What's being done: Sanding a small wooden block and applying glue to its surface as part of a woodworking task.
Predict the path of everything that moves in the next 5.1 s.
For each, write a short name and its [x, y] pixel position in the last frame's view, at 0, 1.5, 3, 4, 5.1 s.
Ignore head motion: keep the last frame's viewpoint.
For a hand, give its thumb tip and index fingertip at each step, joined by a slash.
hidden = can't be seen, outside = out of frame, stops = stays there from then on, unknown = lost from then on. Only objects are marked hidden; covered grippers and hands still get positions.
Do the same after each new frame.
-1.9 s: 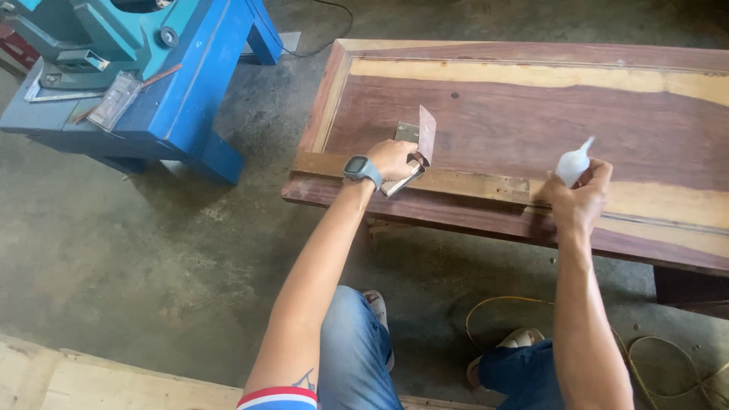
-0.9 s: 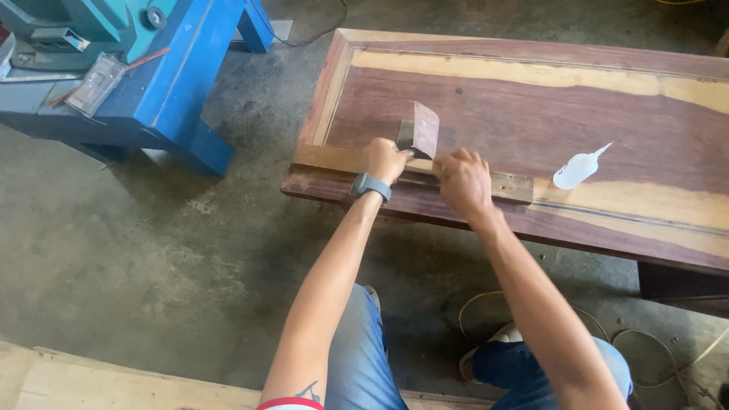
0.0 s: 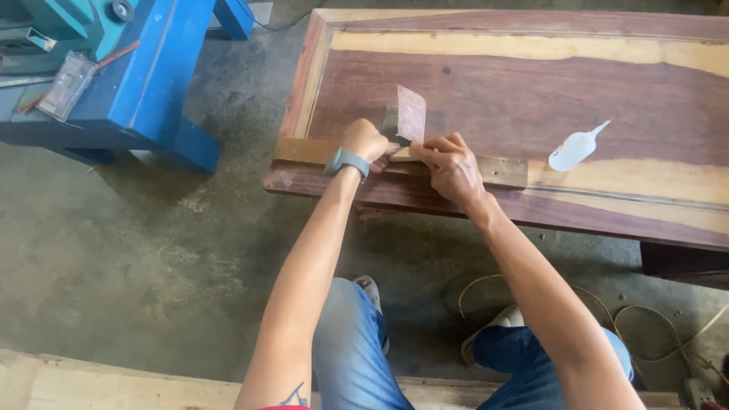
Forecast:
left hand: [397, 146]/[385, 147] [391, 154]/[398, 143] [385, 160]/[393, 158] [392, 154]/[391, 157] [403, 149]/[386, 153]
right hand: [423, 152]/[418, 153] [404, 147]/[403, 144] [426, 153]/[420, 144] [432, 166]/[440, 149] [434, 166]/[419, 152]

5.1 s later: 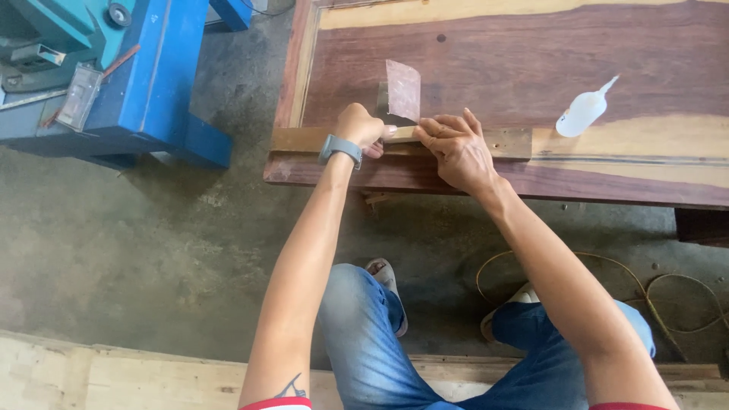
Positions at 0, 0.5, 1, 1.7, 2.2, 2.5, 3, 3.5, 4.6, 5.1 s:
left hand: [395, 131]/[379, 136] [391, 125]/[378, 132] [372, 121]/[383, 118] [403, 132]/[401, 124] [391, 139]/[394, 131] [392, 136]/[391, 131] [393, 135]/[393, 128] [380, 131]/[378, 114] [399, 135]/[386, 118] [395, 135]/[378, 119]
right hand: [432, 146]/[414, 132] [431, 147]/[414, 132] [437, 144]/[420, 129] [428, 128]/[422, 119] [426, 131]/[419, 121] [426, 131]/[421, 124] [421, 128]/[419, 125] [420, 128]/[424, 128] [548, 142]/[555, 133] [553, 128]/[605, 100]

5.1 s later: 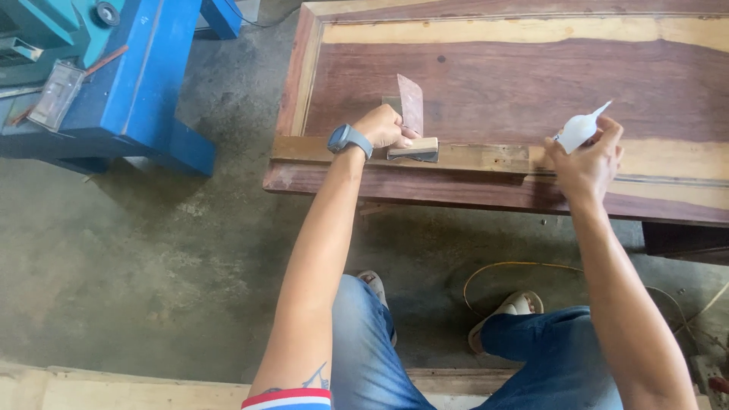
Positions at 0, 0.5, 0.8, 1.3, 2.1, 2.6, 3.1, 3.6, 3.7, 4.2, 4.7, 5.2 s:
white plastic glue bottle: [576, 131] [482, 175] [478, 181] [462, 179] [440, 163] [436, 159] [436, 154] [433, 150] [434, 151] [443, 149] [456, 147] [469, 145]
left hand: [402, 147]/[388, 131] [412, 149]/[411, 141] [409, 149]/[393, 132] [407, 151]/[390, 135] [410, 146]/[395, 130] stops
right hand: [550, 146]/[598, 123] [470, 196]/[498, 165] [462, 193]/[492, 172] [456, 198]/[468, 167] [439, 179]/[446, 152] [433, 168]/[443, 152] [426, 155]/[443, 147] [422, 148]/[442, 147] [423, 147]/[442, 147] [431, 145]/[450, 148] [442, 144]/[463, 148] [456, 142]/[477, 146]

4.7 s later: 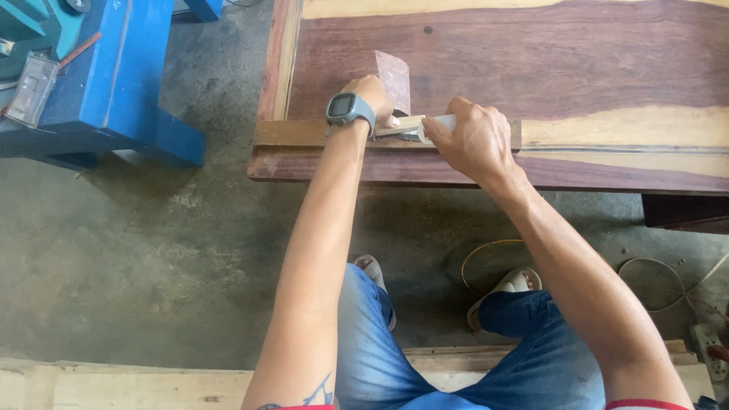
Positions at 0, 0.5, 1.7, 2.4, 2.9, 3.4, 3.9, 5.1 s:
white plastic glue bottle: [441, 126] [455, 124] [424, 130] [450, 125] [462, 124] [489, 123] [471, 126] [471, 134]
left hand: [391, 126]/[376, 105] [392, 127]/[377, 105] [392, 126]/[376, 108] [395, 125]/[373, 105] [395, 126]/[375, 98] [395, 129]/[376, 106] [386, 126]/[366, 119] [385, 125]/[367, 119]
right hand: [426, 124]/[448, 127] [441, 121]/[463, 124] [411, 125]/[430, 125] [439, 121]/[462, 129] [451, 118]/[472, 129] [476, 117]/[487, 123] [463, 120]/[474, 121] [470, 118]/[469, 140]

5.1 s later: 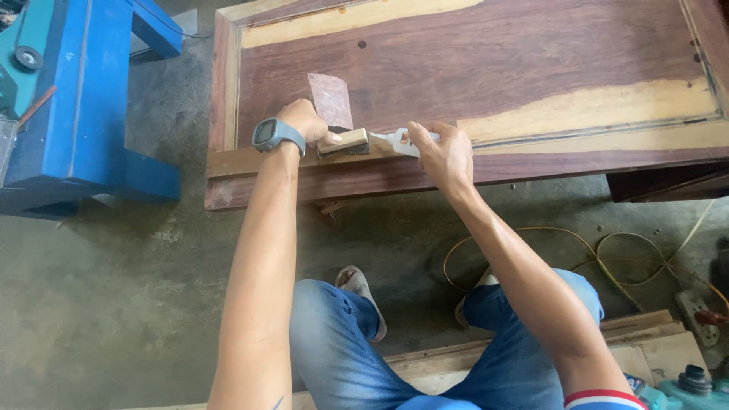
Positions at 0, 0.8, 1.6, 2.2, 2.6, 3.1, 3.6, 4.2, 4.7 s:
white plastic glue bottle: [410, 141] [411, 145] [409, 137] [407, 143] [409, 138] [410, 145] [412, 148] [364, 151] [367, 152]
right hand: [406, 127]/[411, 147] [406, 130]/[411, 148] [402, 137]/[414, 132] [401, 152]/[404, 130] [400, 146]/[405, 124] [403, 153]/[407, 132] [401, 154]/[407, 135] [356, 157]/[361, 140] [356, 153]/[368, 142]

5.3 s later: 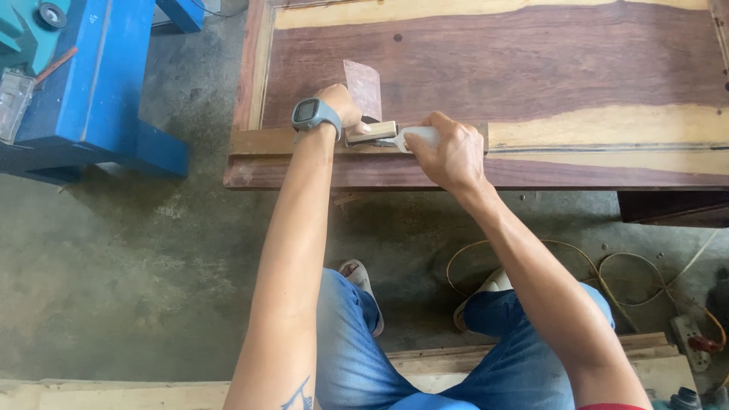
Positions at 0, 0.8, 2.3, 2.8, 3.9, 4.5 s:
white plastic glue bottle: [418, 139] [441, 136] [564, 109] [557, 111] [550, 112] [550, 112]
left hand: [363, 138]/[347, 115] [363, 138]/[348, 118] [368, 130]/[346, 111] [367, 130]/[346, 113] [338, 119]/[333, 107] [332, 147]/[330, 122]
right hand: [405, 137]/[421, 133] [427, 134]/[442, 132] [532, 123]/[566, 100] [528, 123]/[568, 107] [390, 133]/[384, 136] [393, 133]/[385, 135]

